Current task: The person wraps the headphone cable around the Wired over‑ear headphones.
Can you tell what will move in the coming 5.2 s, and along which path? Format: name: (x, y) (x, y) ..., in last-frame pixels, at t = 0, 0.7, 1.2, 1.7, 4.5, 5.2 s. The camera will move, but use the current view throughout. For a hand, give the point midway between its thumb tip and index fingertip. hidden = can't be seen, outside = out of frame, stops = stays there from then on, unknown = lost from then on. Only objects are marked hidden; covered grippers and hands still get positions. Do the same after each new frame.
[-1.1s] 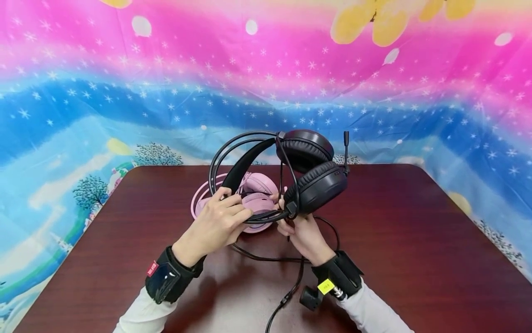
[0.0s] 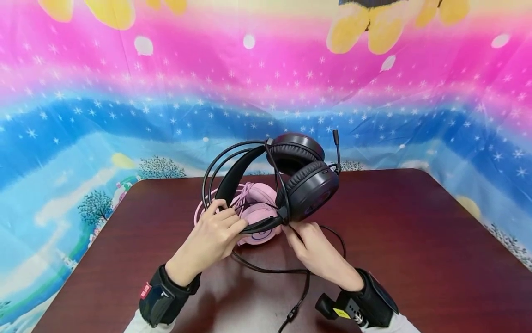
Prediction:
black wired over-ear headphones: (281, 184) (281, 187) (280, 193) (288, 202) (298, 198) (293, 180)
left hand: (243, 230) (242, 233) (244, 232) (252, 243) (253, 243) (250, 217)
right hand: (285, 236) (285, 239) (294, 227) (310, 217) unknown

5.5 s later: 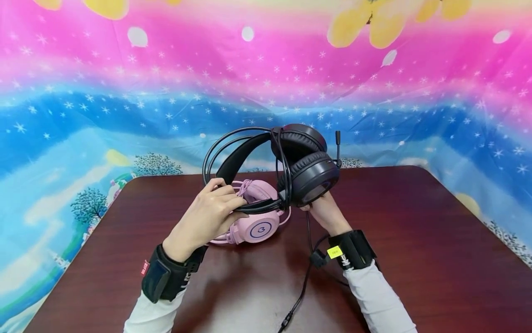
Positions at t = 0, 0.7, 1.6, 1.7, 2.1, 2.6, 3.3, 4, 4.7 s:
black wired over-ear headphones: (284, 170) (277, 162) (273, 162) (275, 164) (276, 164) (280, 171) (285, 177) (299, 187) (312, 196)
left hand: (244, 211) (241, 204) (242, 205) (242, 207) (243, 209) (249, 214) (254, 221) (261, 232) (269, 243)
right hand: (304, 191) (290, 195) (288, 200) (289, 202) (292, 204) (298, 205) (308, 203) (330, 195) (343, 177)

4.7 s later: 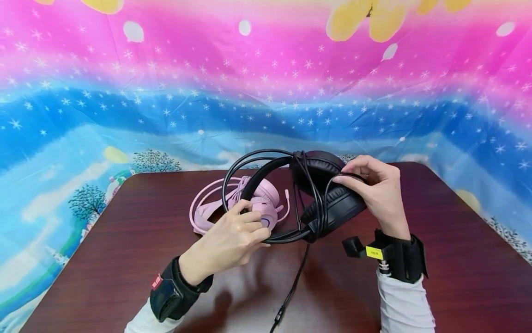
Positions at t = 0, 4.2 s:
black wired over-ear headphones: (309, 192) (279, 162)
left hand: (265, 240) (242, 209)

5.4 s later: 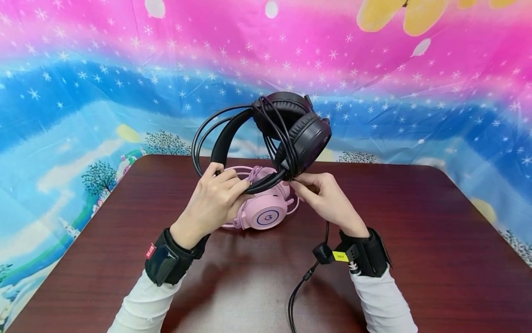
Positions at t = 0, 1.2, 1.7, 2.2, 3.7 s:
black wired over-ear headphones: (278, 142) (293, 159) (303, 169) (309, 174) (335, 200)
left hand: (248, 191) (254, 201) (260, 209) (260, 215) (276, 247)
right hand: (291, 187) (323, 184) (338, 177) (341, 164) (367, 154)

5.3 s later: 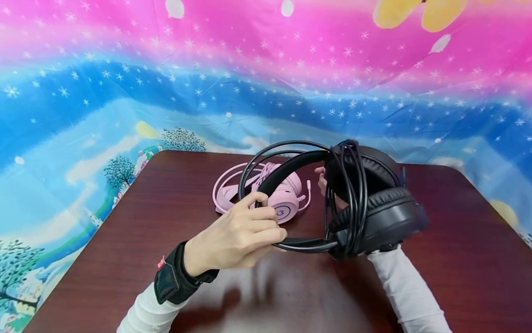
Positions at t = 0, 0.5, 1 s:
black wired over-ear headphones: (345, 197) (330, 170) hidden
left hand: (283, 238) (271, 215) unknown

